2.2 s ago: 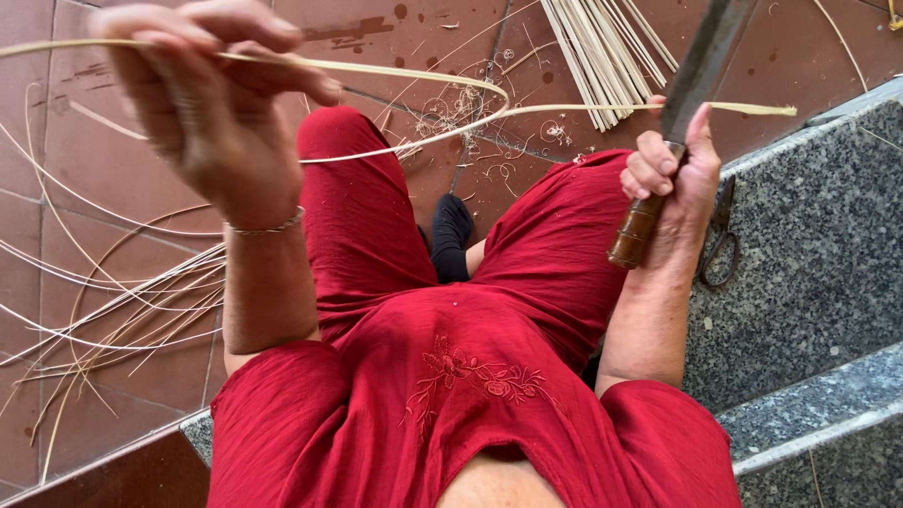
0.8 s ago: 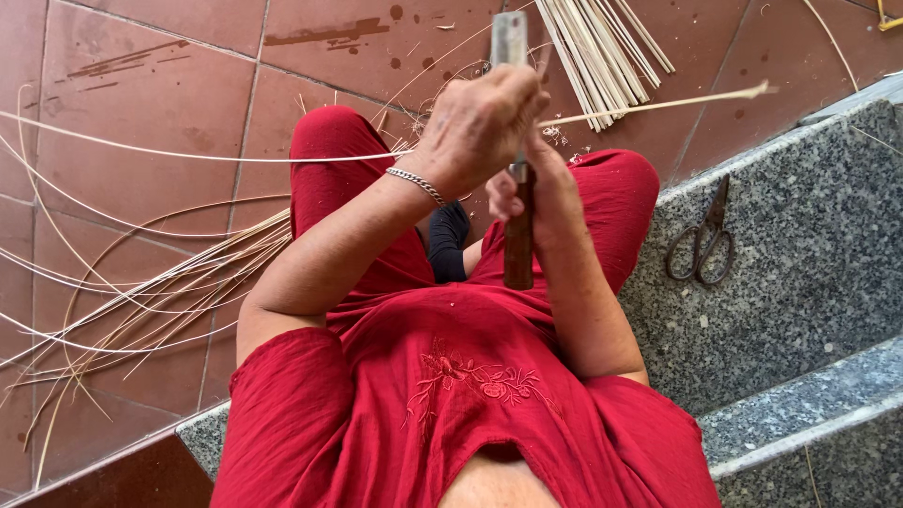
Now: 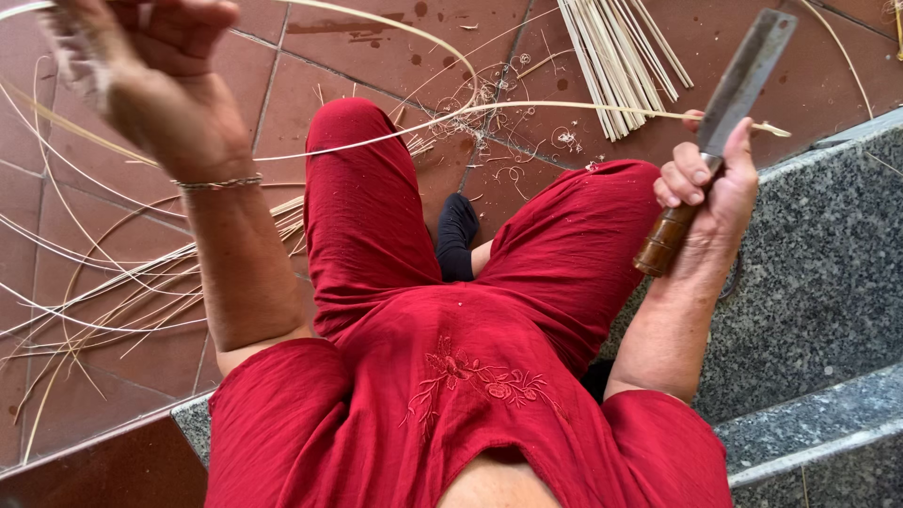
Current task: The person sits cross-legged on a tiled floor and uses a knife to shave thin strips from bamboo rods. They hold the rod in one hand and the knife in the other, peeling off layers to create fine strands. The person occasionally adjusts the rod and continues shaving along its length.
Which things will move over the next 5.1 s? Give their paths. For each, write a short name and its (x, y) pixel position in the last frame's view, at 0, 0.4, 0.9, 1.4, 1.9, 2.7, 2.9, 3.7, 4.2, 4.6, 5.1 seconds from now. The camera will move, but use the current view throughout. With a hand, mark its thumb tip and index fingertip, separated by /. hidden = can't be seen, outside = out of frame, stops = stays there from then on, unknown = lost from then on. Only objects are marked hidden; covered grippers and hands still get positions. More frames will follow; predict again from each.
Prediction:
wooden-handled knife: (713, 148) (651, 143) (501, 149) (526, 153) (638, 149) (530, 154) (490, 152) (527, 140) (585, 140) (615, 130) (554, 153)
long split bamboo strip: (473, 109) (487, 117) (487, 123) (546, 111) (547, 104) (573, 89) (572, 115) (576, 112) (598, 115) (610, 102) (607, 100)
left hand: outside (241, 12)/outside (467, 61)/outside (509, 80)/(493, 77) (241, 1)/outside (296, 29)/outside (321, 35)/(360, 27) (422, 46)/(427, 47) (222, 15)/outside (424, 115)/(434, 124) (457, 151)/(451, 149)
right hand: (758, 125)/(694, 130) (699, 133)/(626, 101) (523, 130)/(489, 129) (549, 122)/(511, 131) (672, 125)/(619, 121) (558, 122)/(505, 115) (511, 121)/(465, 122) (552, 108)/(498, 113) (613, 109)/(561, 109) (652, 102)/(591, 97) (583, 123)/(524, 118)

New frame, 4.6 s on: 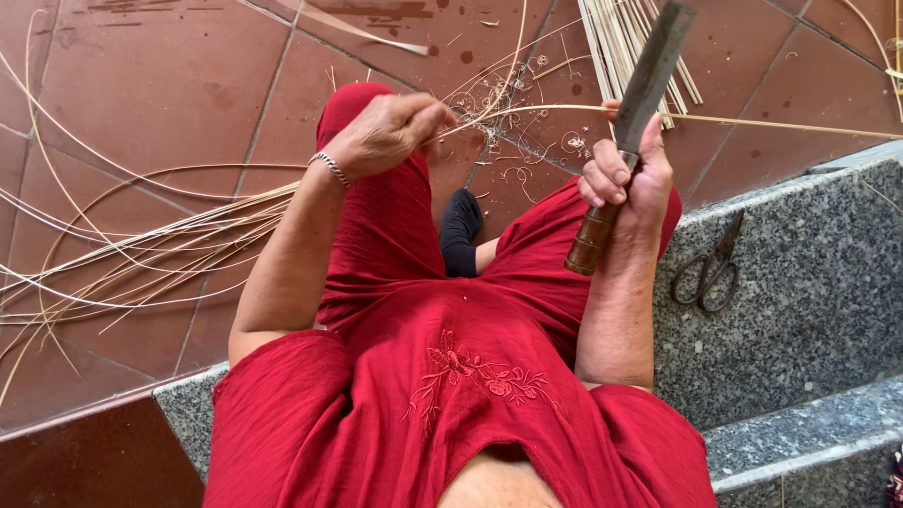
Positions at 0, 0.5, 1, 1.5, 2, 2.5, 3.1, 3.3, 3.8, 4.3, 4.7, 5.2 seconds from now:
wooden-handled knife: (629, 141) (568, 158) (543, 166) (542, 171) (531, 175) (546, 172) (520, 182) (550, 170) (542, 174) (518, 166) (533, 160) (535, 163)
long split bamboo strip: (628, 113) (626, 111) (620, 115) (624, 128) (622, 140) (629, 136) (627, 142) (633, 138) (633, 123) (631, 121) (623, 115) (619, 125)
left hand: (443, 107)/(450, 118) (472, 147)/(466, 145) (489, 161)/(481, 158) (496, 168)/(489, 165) (503, 168)/(499, 165) (484, 169)/(476, 172) (499, 169)/(492, 172) (481, 166)/(477, 174) (474, 172)/(466, 184) (564, 153)/(558, 119) (533, 106)/(518, 105) (458, 104)/(455, 109)
right hand: (668, 117)/(609, 107) (600, 130)/(542, 120) (571, 144)/(504, 144) (572, 157)/(503, 156) (560, 167)/(506, 164) (575, 154)/(498, 161) (549, 171)/(497, 169) (576, 159)/(517, 155) (567, 155)/(497, 161) (533, 151)/(507, 177) (558, 136)/(511, 146) (558, 140)/(514, 143)

